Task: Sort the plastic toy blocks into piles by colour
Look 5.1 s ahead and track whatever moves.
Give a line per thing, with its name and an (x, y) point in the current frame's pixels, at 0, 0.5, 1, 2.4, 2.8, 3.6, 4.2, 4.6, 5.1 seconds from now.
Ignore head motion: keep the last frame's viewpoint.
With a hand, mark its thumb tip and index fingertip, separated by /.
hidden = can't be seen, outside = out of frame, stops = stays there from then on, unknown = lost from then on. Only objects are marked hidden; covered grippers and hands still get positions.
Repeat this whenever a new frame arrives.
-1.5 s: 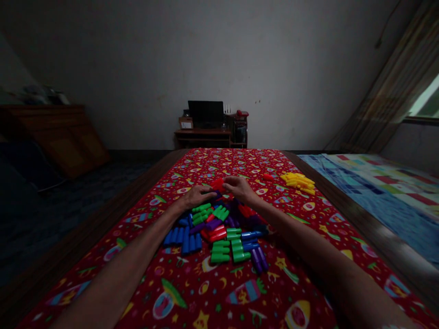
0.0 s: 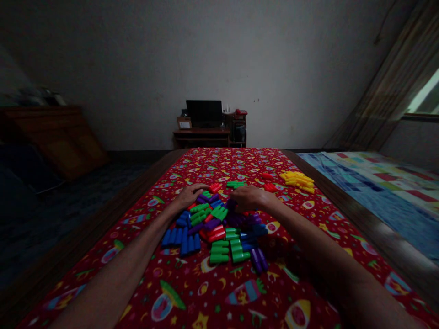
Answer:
red toy block: (238, 204) (230, 195) (268, 184) hidden hidden hidden hidden hidden hidden
green toy block: (219, 213) (219, 213) (219, 213) (219, 213) (219, 213) (219, 213) (219, 213) (219, 213) (224, 221)
left hand: (205, 192)/(209, 191) (223, 188)/(224, 185) (219, 190)/(219, 190) (205, 204)/(207, 198) (195, 205)/(199, 194) (204, 206)/(199, 209) (207, 213)/(208, 209) (221, 196)/(218, 198) (216, 227)/(222, 215)
right hand: (238, 210)/(235, 206) (226, 190)/(220, 183) (265, 173)/(262, 170) (257, 176)/(254, 171) (248, 174)/(245, 173) (257, 176)/(257, 175) (244, 176)/(243, 178) (221, 192)/(217, 191) (270, 177)/(266, 179)

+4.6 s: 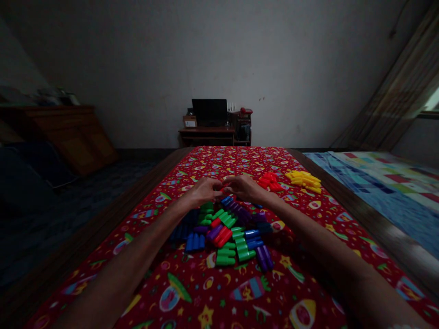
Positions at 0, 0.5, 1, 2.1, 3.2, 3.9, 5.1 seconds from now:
red toy block: (223, 237) (223, 237) (223, 237) (223, 237) (223, 237) (218, 239) (274, 180)
red toy block: hidden hidden hidden hidden (239, 177) (274, 176) hidden
green toy block: (228, 219) (229, 218) (227, 195) (246, 200) stops
left hand: (226, 194)/(223, 196) (221, 224)/(227, 212) (219, 199)/(223, 198) (224, 204)/(222, 207) (234, 179)/(233, 187) (218, 235)/(224, 227) (222, 184)/(225, 184)
right hand: (226, 190)/(222, 189) (275, 176)/(271, 178) (250, 175)/(247, 178) (268, 168)/(270, 169) (242, 176)/(243, 180) (280, 170)/(281, 174) (280, 182)/(277, 178)

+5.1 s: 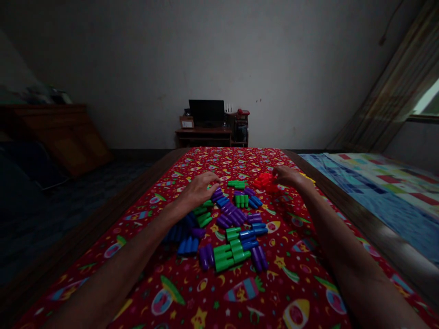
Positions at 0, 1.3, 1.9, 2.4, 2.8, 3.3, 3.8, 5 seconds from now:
green toy block: (237, 185) (221, 198) hidden hidden hidden hidden hidden hidden
purple toy block: (259, 259) (259, 259) (265, 266) (245, 235) (245, 235) (247, 217) (316, 200) (318, 208)
purple toy block: hidden hidden (252, 202) (278, 205) (299, 208) (326, 211) hidden hidden
left hand: (217, 185)/(221, 185) (214, 192)/(217, 199) (248, 268)/(261, 242) (236, 236)/(243, 224) (234, 231)/(241, 221) (234, 232)/(242, 222) (216, 212)/(224, 207) (217, 213)/(217, 205)
right hand: (276, 183)/(273, 179) (231, 195)/(228, 197) (250, 202)/(249, 203) unknown

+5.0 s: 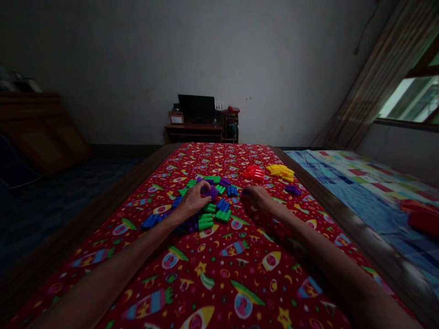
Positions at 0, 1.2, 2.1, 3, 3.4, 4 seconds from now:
purple toy block: (211, 192) (290, 199) (290, 199) (290, 199) (290, 199) hidden
purple toy block: hidden (227, 195) (295, 188) (295, 190) hidden hidden
purple toy block: hidden hidden hidden (201, 198) (220, 197) (288, 184)
left hand: (210, 197)/(210, 191) (225, 199)/(222, 194) (222, 214)/(226, 202) (201, 203)/(203, 196) (214, 201)/(219, 197) (197, 214)/(198, 210)
right hand: (245, 195)/(244, 197) (232, 203)/(226, 197) (296, 182)/(300, 182) (232, 208)/(234, 213) (230, 205)/(226, 194) (283, 181)/(290, 186)

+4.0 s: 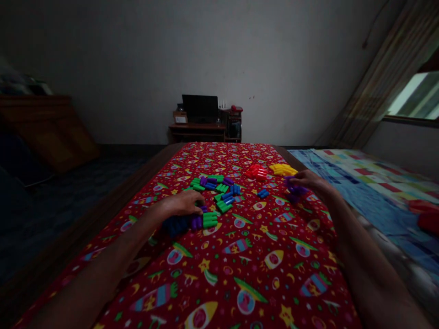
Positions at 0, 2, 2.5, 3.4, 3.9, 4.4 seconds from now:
purple toy block: (228, 182) (228, 182) (226, 183) (295, 187) hidden hidden
left hand: (200, 212)/(202, 208) (192, 186)/(195, 182) (193, 189)/(198, 186) (192, 188)/(195, 186) (196, 183)/(201, 179) (211, 183)/(213, 181)

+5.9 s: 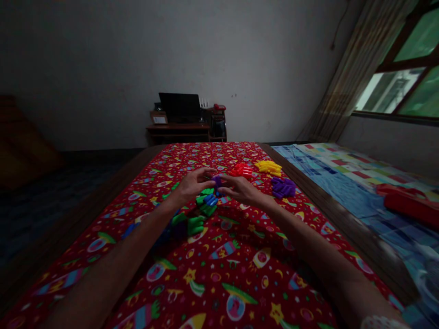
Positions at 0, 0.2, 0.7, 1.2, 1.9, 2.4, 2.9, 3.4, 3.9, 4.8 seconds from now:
purple toy block: (219, 182) (229, 175) hidden hidden hidden hidden hidden hidden hidden hidden
purple toy block: hidden hidden hidden (166, 218) (222, 190) (283, 172) (283, 181) hidden hidden hidden
purple toy block: (181, 231) (181, 231) (181, 231) (181, 231) (181, 231) (181, 231) (203, 221) (203, 224) (203, 224) (216, 203)
green toy block: (195, 225) (195, 225) (195, 225) (195, 225) (195, 225) (195, 225) (215, 221) stops
blue toy block: (158, 237) (158, 237) (158, 237) hidden hidden (158, 240) (176, 230) (191, 222) hidden hidden
blue toy block: (249, 192) (249, 192) (249, 192) (249, 192) (249, 192) (249, 192) (249, 192) (249, 192) (234, 195) hidden
left hand: (217, 182)/(216, 173) (214, 183)/(215, 177) (161, 208)/(161, 205) (164, 225)/(173, 216) (207, 199)/(207, 194) (161, 252)/(158, 216) (199, 215)/(192, 191) (197, 175)/(200, 180) (206, 216)/(211, 209) (215, 198)/(212, 195)
right hand: (222, 187)/(218, 183) (232, 181)/(228, 180) unknown

